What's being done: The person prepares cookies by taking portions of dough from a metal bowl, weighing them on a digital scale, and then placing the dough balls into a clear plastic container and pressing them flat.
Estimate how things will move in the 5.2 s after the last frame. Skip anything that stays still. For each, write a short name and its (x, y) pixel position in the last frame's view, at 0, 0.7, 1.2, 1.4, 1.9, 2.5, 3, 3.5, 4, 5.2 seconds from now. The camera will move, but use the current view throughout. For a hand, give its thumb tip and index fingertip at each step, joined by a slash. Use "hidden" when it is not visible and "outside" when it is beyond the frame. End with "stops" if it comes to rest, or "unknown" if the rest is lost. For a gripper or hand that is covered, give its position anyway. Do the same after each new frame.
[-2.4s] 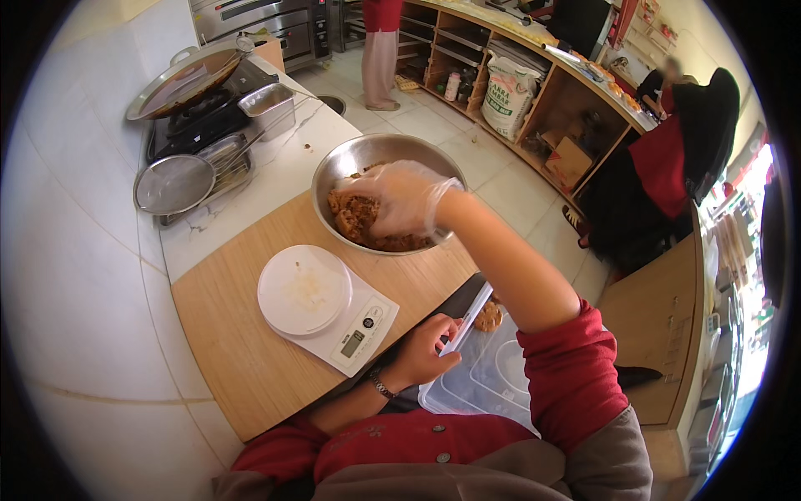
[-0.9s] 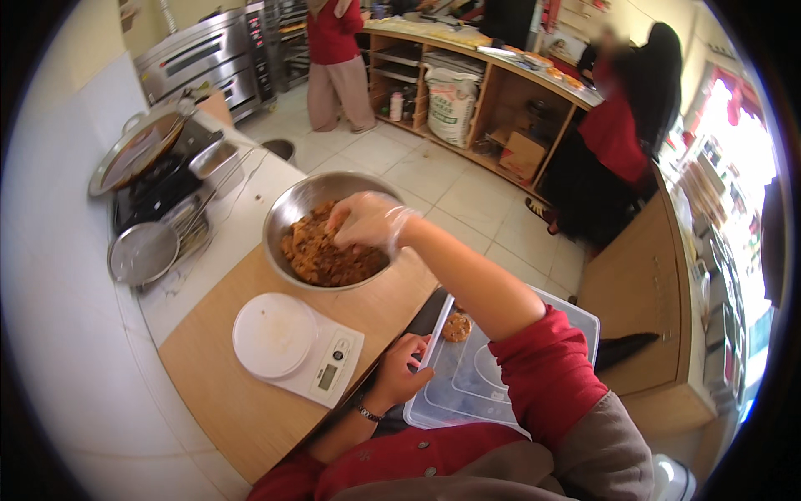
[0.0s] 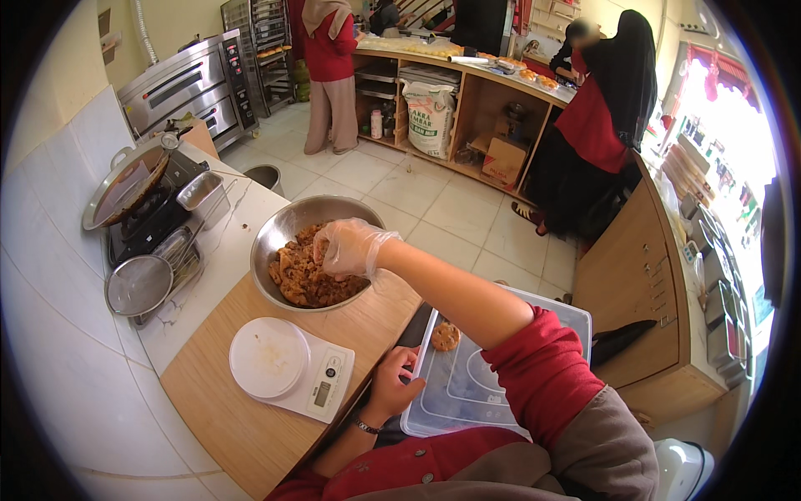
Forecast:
cookie dough portion: hidden hidden (281, 291) (268, 339) (272, 356) stops
clear plastic container: (491, 369) (493, 370) (475, 377) (469, 369) (471, 372) stops
small bit of cookie dough: hidden hidden hidden hidden hidden hidden hidden hidden (299, 281) (271, 333)
left hand: (422, 379)/(416, 367) (424, 379)/(417, 367) (432, 376)/(427, 356) (435, 375)/(425, 358) (437, 375)/(430, 356) (436, 374)/(428, 360) stops
right hand: (329, 269)/(324, 260) (316, 240)/(315, 241) (285, 296)/(274, 280) (271, 351)/(249, 329) (302, 267)/(288, 245) (350, 277)/(348, 266) (356, 260)/(351, 255) (340, 270)/(337, 264) (297, 269)/(286, 272) (350, 256)/(347, 252)

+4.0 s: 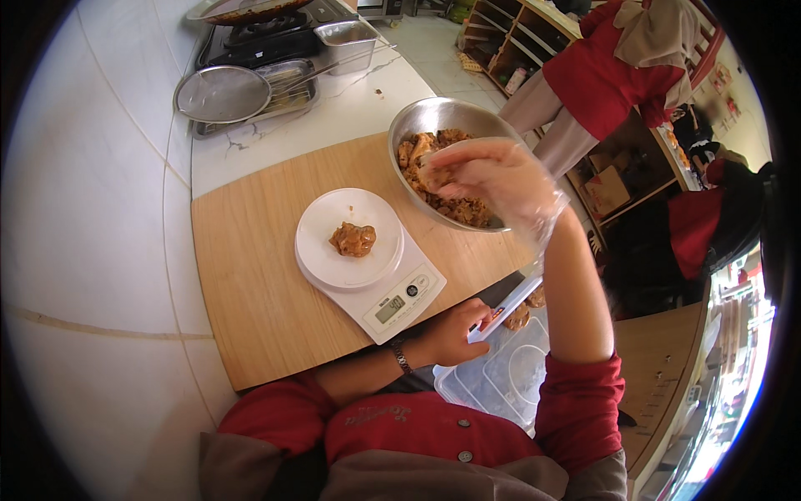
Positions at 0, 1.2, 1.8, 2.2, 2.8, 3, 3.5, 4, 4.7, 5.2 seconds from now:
small bit of cookie dough: (432, 178) (364, 213) stops
right hand: (455, 167)/(434, 161) (489, 187)/(485, 180) (395, 202)/(383, 187) (471, 173)/(467, 170) (468, 191)/(461, 182) (473, 191)/(462, 183) (477, 163)/(473, 154) (393, 205)/(383, 197) (474, 193)/(474, 184) (477, 182)/(474, 177)

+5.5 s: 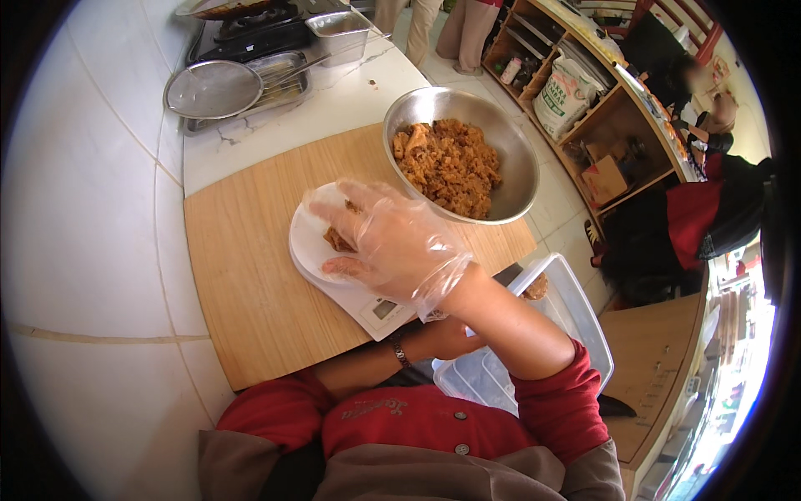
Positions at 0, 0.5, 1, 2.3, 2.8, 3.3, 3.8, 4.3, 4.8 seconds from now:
cookie dough portion: (340, 235) (368, 210) (335, 233) (526, 311) (505, 339) (487, 360) (487, 360) (480, 354) (478, 345)
clear plastic container: (519, 344) (521, 344) (519, 343) (533, 354) (529, 352) (529, 341) (532, 353) stops
left hand: (491, 339)/(495, 315) (489, 335)/(495, 310) (491, 339)/(499, 315) (473, 336)/(476, 319) (479, 336)/(483, 311) (489, 340)/(494, 320) (470, 337)/(475, 319) (462, 330)/(471, 313) (460, 330)/(466, 315)
right hand: (340, 234)/(341, 207) (354, 218)/(348, 194) (340, 240)/(329, 211) (534, 311)/(520, 308) (491, 351)/(493, 336) (364, 215)/(355, 204) (510, 351)/(507, 339) (471, 369)/(486, 335) (468, 376)/(483, 343)

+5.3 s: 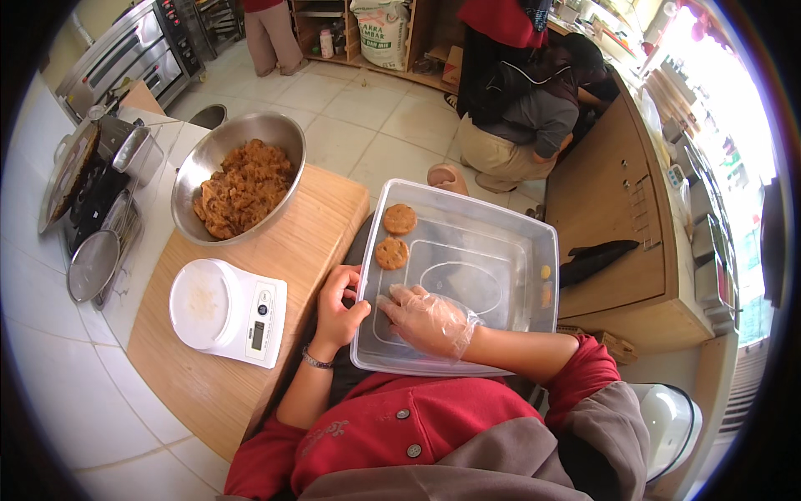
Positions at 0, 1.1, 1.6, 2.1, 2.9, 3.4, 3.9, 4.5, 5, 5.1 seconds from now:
clear plastic container: (457, 281) (449, 278) (450, 280) (452, 278) (452, 280) (440, 273) stops
left hand: (365, 303)/(360, 287) (347, 300)/(349, 281) (348, 298)/(349, 277) (350, 299)/(351, 276) (346, 297)/(347, 272) (329, 292)/(333, 271) stops
right hand: (401, 328)/(383, 301) (378, 327)/(375, 310) (377, 332)/(366, 312) (391, 353)/(367, 326) (367, 342)/(365, 305) (360, 328)/(361, 316) stops

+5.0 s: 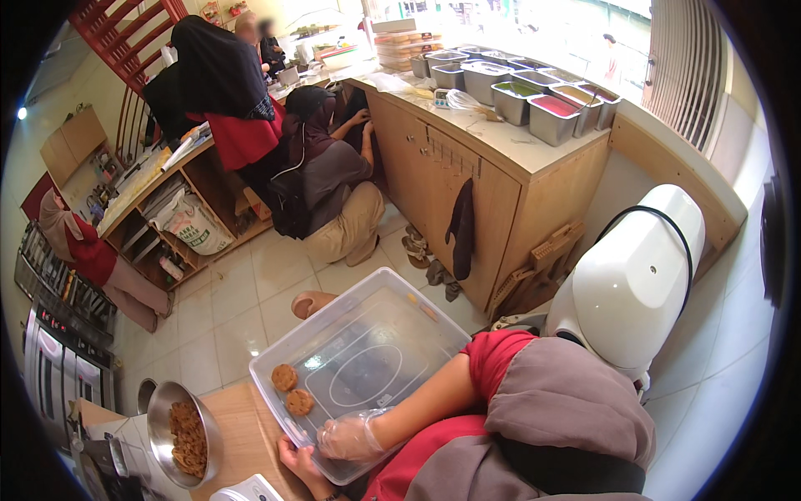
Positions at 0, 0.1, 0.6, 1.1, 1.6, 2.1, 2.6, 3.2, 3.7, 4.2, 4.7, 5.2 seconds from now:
cookie dough portion: hidden hidden hidden hidden hidden (353, 441) (356, 439) (358, 438) (354, 438) (344, 427) (333, 427) (321, 427)
left hand: (308, 450)/(297, 434) (308, 449)/(297, 434) (309, 450)/(297, 434) (310, 449)/(297, 433) (319, 444)/(304, 431) (324, 437)/(312, 430) stops
right hand: (344, 454)/(338, 445) (347, 454)/(340, 445) (348, 455)/(344, 448) (352, 451)/(337, 446) (362, 448)/(341, 449) (389, 439)/(353, 447) (388, 440)/(352, 446) (356, 423)/(334, 437) (367, 448)/(343, 445) (361, 431)/(319, 421) (363, 445)/(323, 432) (338, 416)/(306, 410)

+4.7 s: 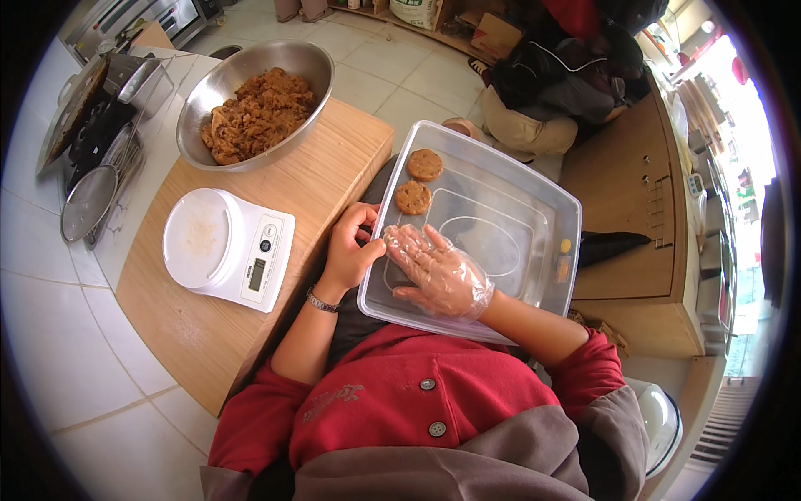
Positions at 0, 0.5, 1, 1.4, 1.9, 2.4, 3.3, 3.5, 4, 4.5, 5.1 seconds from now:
right hand: (403, 291)/(394, 244) (429, 251)/(417, 214) (429, 249)/(412, 223) (395, 262)/(389, 233) (397, 257)/(395, 247) (410, 262)/(402, 247) (417, 267)/(404, 252) (419, 267)/(402, 247) (410, 268)/(397, 235) (413, 296)/(397, 248) (445, 275)/(436, 256)

